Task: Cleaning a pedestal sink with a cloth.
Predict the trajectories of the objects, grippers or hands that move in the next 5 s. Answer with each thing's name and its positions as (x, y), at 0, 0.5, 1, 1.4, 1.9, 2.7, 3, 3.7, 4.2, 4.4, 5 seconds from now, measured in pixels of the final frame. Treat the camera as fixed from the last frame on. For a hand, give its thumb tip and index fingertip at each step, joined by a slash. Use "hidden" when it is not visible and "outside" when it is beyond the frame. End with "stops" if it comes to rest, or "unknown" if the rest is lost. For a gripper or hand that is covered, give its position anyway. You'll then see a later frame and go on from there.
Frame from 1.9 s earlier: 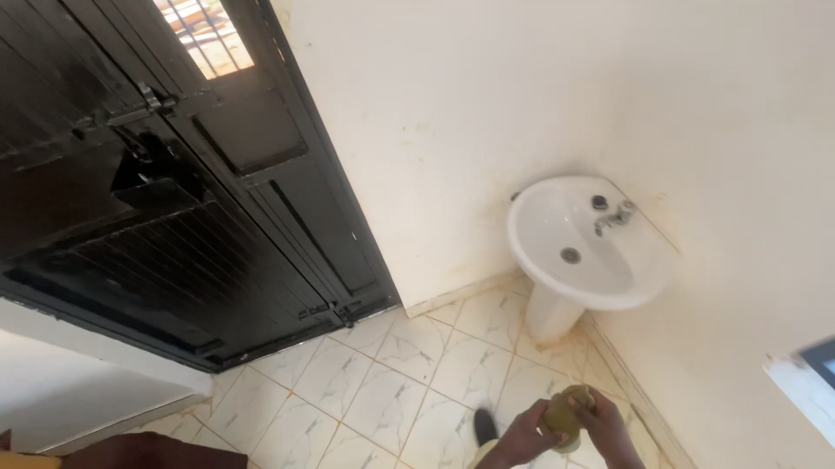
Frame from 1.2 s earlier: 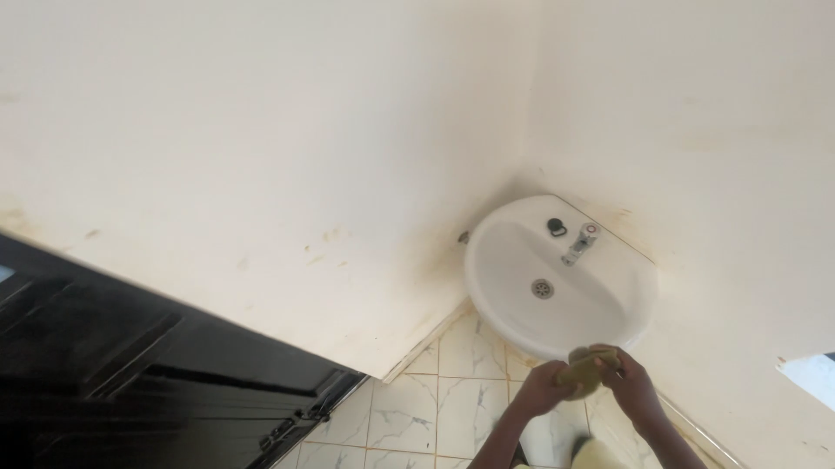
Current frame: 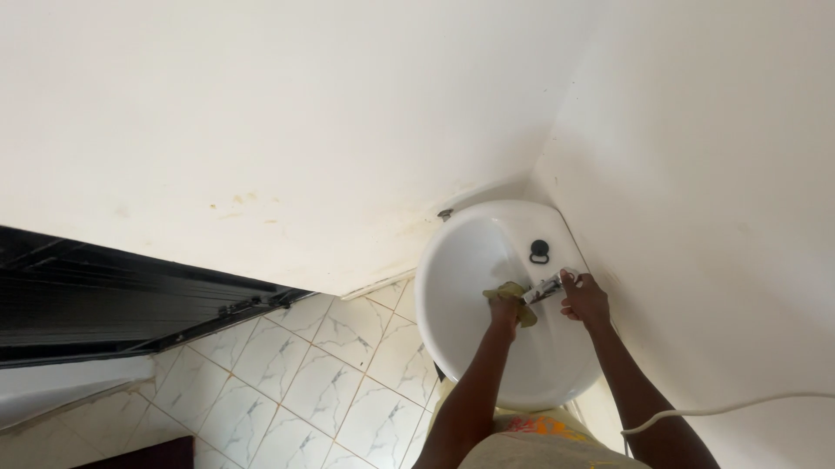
olive green cloth: (511, 300) (508, 293) (506, 307) (501, 300) (508, 316) (504, 307) (511, 298) (502, 303) (504, 306) (504, 305) (490, 292)
chrome tap knob with red ring: (569, 276) (561, 277) (551, 288) (558, 279) (558, 279) (558, 279) (558, 279) (552, 281) (553, 283) (551, 278) (549, 273)
left hand: (516, 294)/(508, 290) (515, 299)/(515, 301) (513, 311)/(514, 310) (509, 309)/(511, 309) (506, 295)/(514, 303) (493, 287)/(498, 292) (508, 294)/(519, 300) (507, 302)/(507, 296) (504, 302)/(506, 301) (501, 301)/(507, 304) (480, 293)/(488, 299)
right hand: (562, 271)/(571, 282) (550, 280)/(560, 272) (549, 296)/(548, 278) (526, 317)/(528, 316) (511, 309)/(509, 308) (519, 311)/(521, 308) (503, 333)/(506, 310) (556, 287)/(539, 273) (539, 280)/(558, 284) (534, 274)/(554, 278) (526, 287)/(536, 272)

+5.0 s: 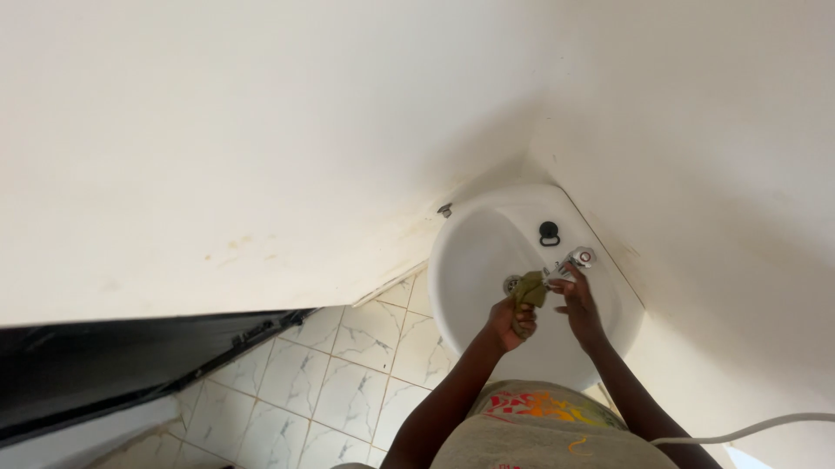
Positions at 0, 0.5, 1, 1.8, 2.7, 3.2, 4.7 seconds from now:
olive green cloth: (528, 290) (543, 306) (551, 301) (543, 293) (559, 305) (544, 309) (531, 316)
left hand: (517, 293)/(527, 299) (534, 295)/(552, 307) (569, 309)/(560, 310) (533, 294)/(527, 282) (570, 321)/(565, 326) (550, 313)/(543, 315) (512, 312)/(514, 311)
right hand: (569, 283)/(575, 265) (538, 270)/(533, 269) (535, 259)/(536, 274) (551, 259)/(550, 265) (541, 286)/(540, 289) (538, 257)/(539, 281) (562, 325)/(556, 307)

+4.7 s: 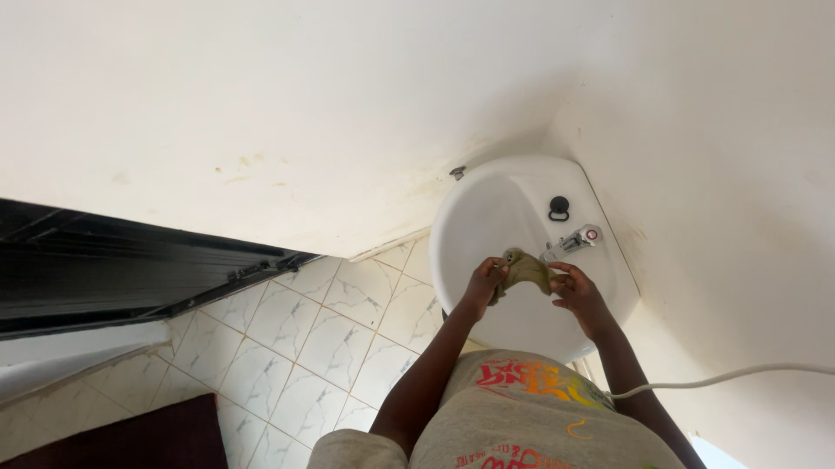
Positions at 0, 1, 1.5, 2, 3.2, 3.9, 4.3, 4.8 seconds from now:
olive green cloth: (524, 272) (548, 273) (544, 283) (558, 289) (551, 259) (470, 250) (470, 172) (519, 150)
left hand: (506, 266)/(509, 267) (527, 270)/(527, 264) (519, 276)/(518, 275) (455, 273)/(443, 267) (476, 275)/(447, 239) (446, 279)/(445, 259) (452, 283)/(440, 259) (448, 284)/(438, 266)
right hand: (554, 282)/(551, 266) (556, 282)/(563, 250) (561, 290)/(569, 282) (557, 291)/(566, 289) (520, 271)/(527, 267) (456, 288)/(445, 278) (454, 197)/(447, 172) (510, 154)/(529, 121)

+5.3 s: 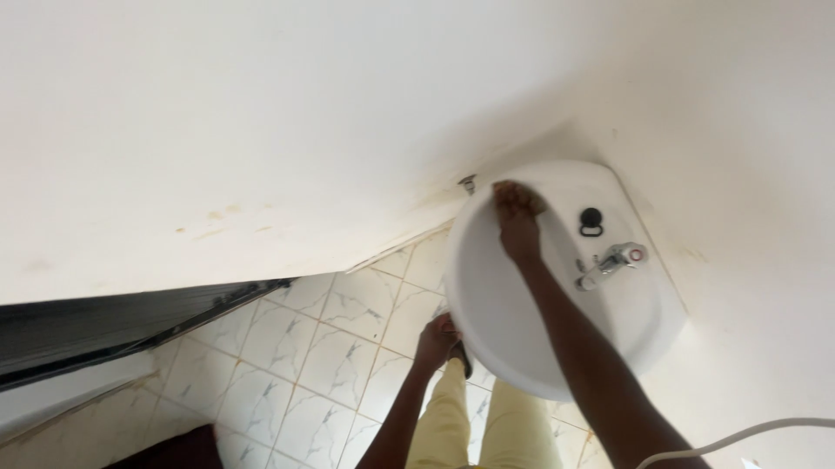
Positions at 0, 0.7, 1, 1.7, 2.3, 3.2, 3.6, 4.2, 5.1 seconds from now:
olive green cloth: (518, 198) (577, 350) (494, 337) (602, 392) (650, 332) (643, 348) (629, 349) (540, 271) (604, 265)
left hand: (459, 334)/(459, 314) (466, 335)/(463, 315) (468, 337)/(465, 316) (469, 340)/(465, 322) (474, 340)/(464, 329) (465, 336)/(456, 325) (477, 302)/(460, 277) (484, 297)/(470, 275) (498, 249)/(497, 235)
right hand: (513, 217)/(500, 188) (544, 350)/(549, 356) (481, 342)/(473, 323) (590, 407)/(575, 389) (622, 333)/(628, 311) (624, 354)/(623, 335) (642, 349)/(649, 332) (568, 253)/(562, 259) (629, 270)/(627, 266)

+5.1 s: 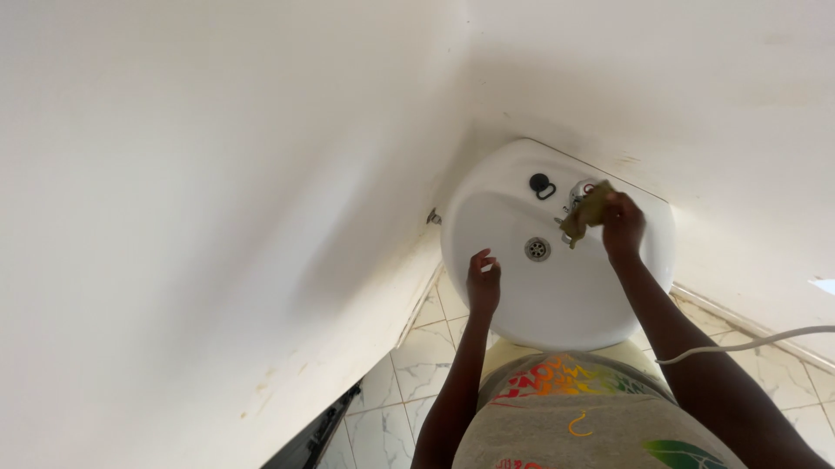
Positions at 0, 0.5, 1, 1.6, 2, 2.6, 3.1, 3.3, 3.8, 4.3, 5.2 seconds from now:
olive green cloth: (588, 211) (579, 195) (600, 228) (584, 181) (574, 214) (538, 288) (536, 290) (542, 307) (517, 292) (504, 264) (536, 207)
black sink plug with ring: (541, 185) (541, 185) (540, 193) (495, 274) (480, 267) (478, 266) (521, 268) (538, 280) (604, 227) (605, 209) (613, 204)
left hand: (496, 264)/(487, 252) (546, 209)/(546, 177) (542, 204)/(538, 184) (511, 279)/(496, 270) (496, 272)/(481, 264) (478, 267)/(481, 265) (511, 269)/(533, 269) (527, 276)/(546, 281) (512, 284)/(517, 276) (500, 261)/(500, 249) (544, 212)/(529, 191)
right hand: (610, 202)/(607, 198) (583, 175)/(599, 176) (618, 215)/(628, 217) (565, 198)/(568, 194) (559, 227)/(562, 221) (545, 292)/(540, 279) (543, 284)/(548, 252) (543, 279)/(543, 263) (610, 224)/(609, 227) (614, 207)/(610, 209) (527, 167)/(534, 157)

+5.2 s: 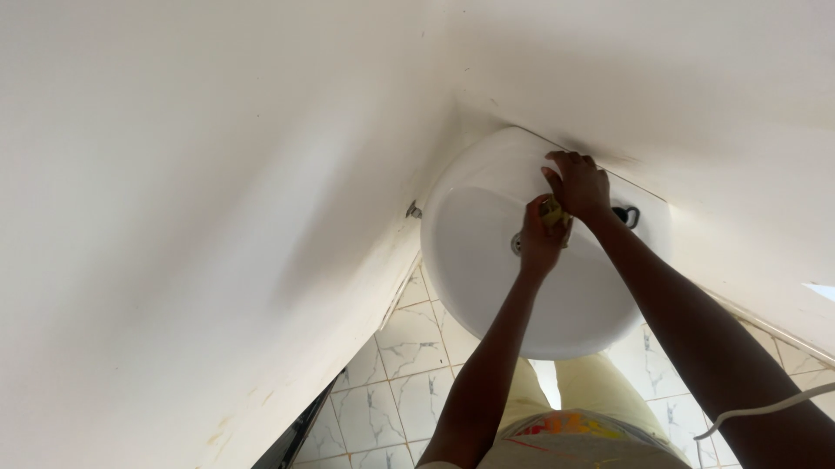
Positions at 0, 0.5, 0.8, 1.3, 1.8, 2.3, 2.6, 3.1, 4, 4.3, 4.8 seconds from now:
olive green cloth: (553, 214) (527, 165) (489, 157) (519, 140) (455, 162) (471, 154) (553, 140) (561, 152) (485, 216) (511, 210) (511, 220)
left hand: (562, 219)/(546, 196) (531, 176)/(519, 163) (493, 171)/(487, 159) (521, 156)/(515, 147) (463, 169)/(447, 170) (479, 169)/(463, 162) (545, 154)/(543, 147) (554, 176)/(558, 166) (491, 224)/(482, 217) (536, 225)/(513, 202) (526, 246)/(509, 220)
right hand: (545, 170)/(553, 158) (554, 160)/(558, 162) (556, 158)/(562, 161) (561, 161)/(566, 166) (557, 159)/(566, 165) (553, 160)/(568, 160) (559, 162)/(568, 161) (562, 173)/(574, 180) (556, 172)/(559, 165) stops

